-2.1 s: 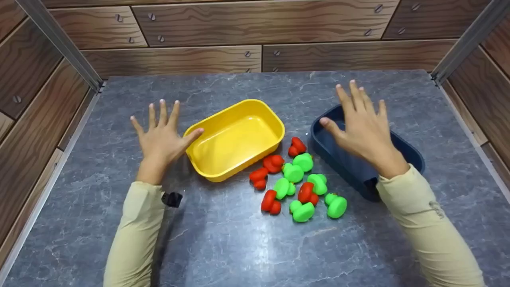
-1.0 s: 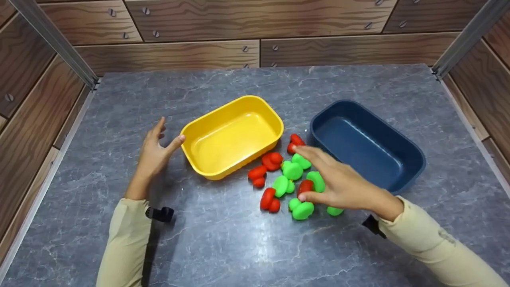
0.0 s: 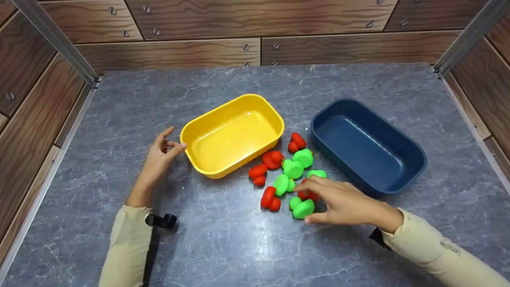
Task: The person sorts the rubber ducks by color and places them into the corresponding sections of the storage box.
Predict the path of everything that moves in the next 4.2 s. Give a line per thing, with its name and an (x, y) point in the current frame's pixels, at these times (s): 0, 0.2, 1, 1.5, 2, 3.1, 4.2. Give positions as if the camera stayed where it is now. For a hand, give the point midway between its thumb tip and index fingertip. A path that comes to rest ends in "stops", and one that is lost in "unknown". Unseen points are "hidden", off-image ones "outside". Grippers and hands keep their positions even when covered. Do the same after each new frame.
green rubber duck: (302, 207) (302, 207) (302, 208) (302, 208) (300, 202) (256, 144) (238, 133)
left hand: (189, 140) (193, 142) (197, 148) stops
right hand: (305, 208) (307, 211) (310, 210) (309, 209) (308, 203) (270, 146) (250, 137)

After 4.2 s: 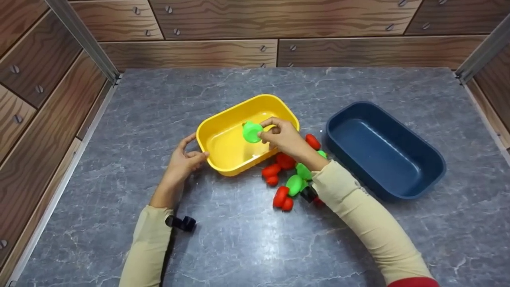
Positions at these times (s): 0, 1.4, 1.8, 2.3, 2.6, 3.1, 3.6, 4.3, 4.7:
green rubber duck: (253, 132) (259, 146) stops
right hand: (265, 136) (270, 143) (286, 153) (301, 164) (303, 173) (303, 182) (302, 186) (301, 192) (302, 192)

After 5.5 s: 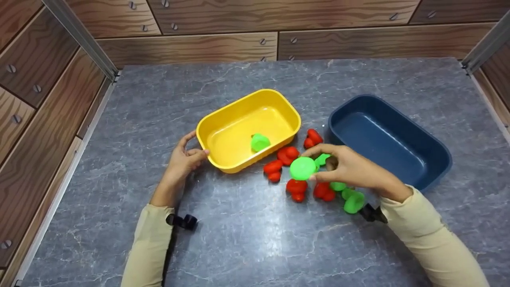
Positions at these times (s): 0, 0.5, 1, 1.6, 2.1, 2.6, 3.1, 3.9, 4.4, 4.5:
green rubber duck: (303, 168) (299, 144) (291, 126) (287, 116) (282, 114) (279, 111) (250, 124) stops
right hand: (312, 172) (309, 149) (301, 131) (296, 121) (291, 118) (289, 116) (289, 111) (298, 120) (315, 146) (319, 151)

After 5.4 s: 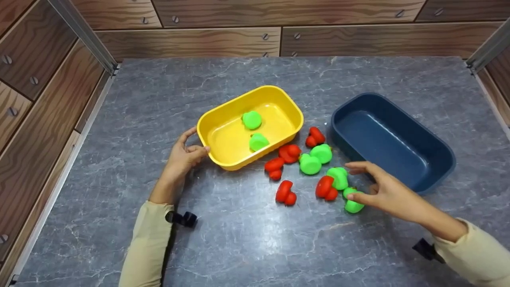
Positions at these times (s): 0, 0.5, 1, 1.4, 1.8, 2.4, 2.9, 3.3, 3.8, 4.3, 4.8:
green rubber duck: (354, 200) (354, 200) (354, 200) (355, 200) (355, 199) (355, 200) (357, 198) (353, 190) (347, 183) (343, 165) (328, 144)
right hand: (349, 183) (358, 194) (356, 199) (355, 198) (353, 199) (352, 200) (355, 198) (353, 190) (348, 182) (344, 167) (332, 146)

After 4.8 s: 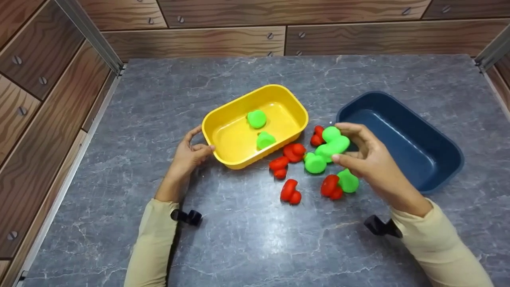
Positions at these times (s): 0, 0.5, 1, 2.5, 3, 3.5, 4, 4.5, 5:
green rubber duck: (334, 142) (317, 119) (301, 112) (273, 105) stops
right hand: (337, 145) (320, 122) (304, 116) (301, 108) (311, 119) (322, 146) (342, 160) (349, 177) (352, 183)

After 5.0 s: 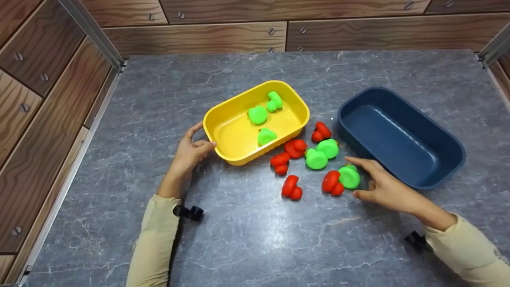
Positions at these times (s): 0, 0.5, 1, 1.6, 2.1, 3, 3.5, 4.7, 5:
green rubber duck: (349, 177) (349, 177) (349, 177) (349, 179) (350, 179) (344, 167) (345, 145) (308, 114) (306, 109)
right hand: (353, 179) (351, 180) (352, 180) (352, 180) (353, 180) (350, 168) (351, 147) (315, 118) (311, 114)

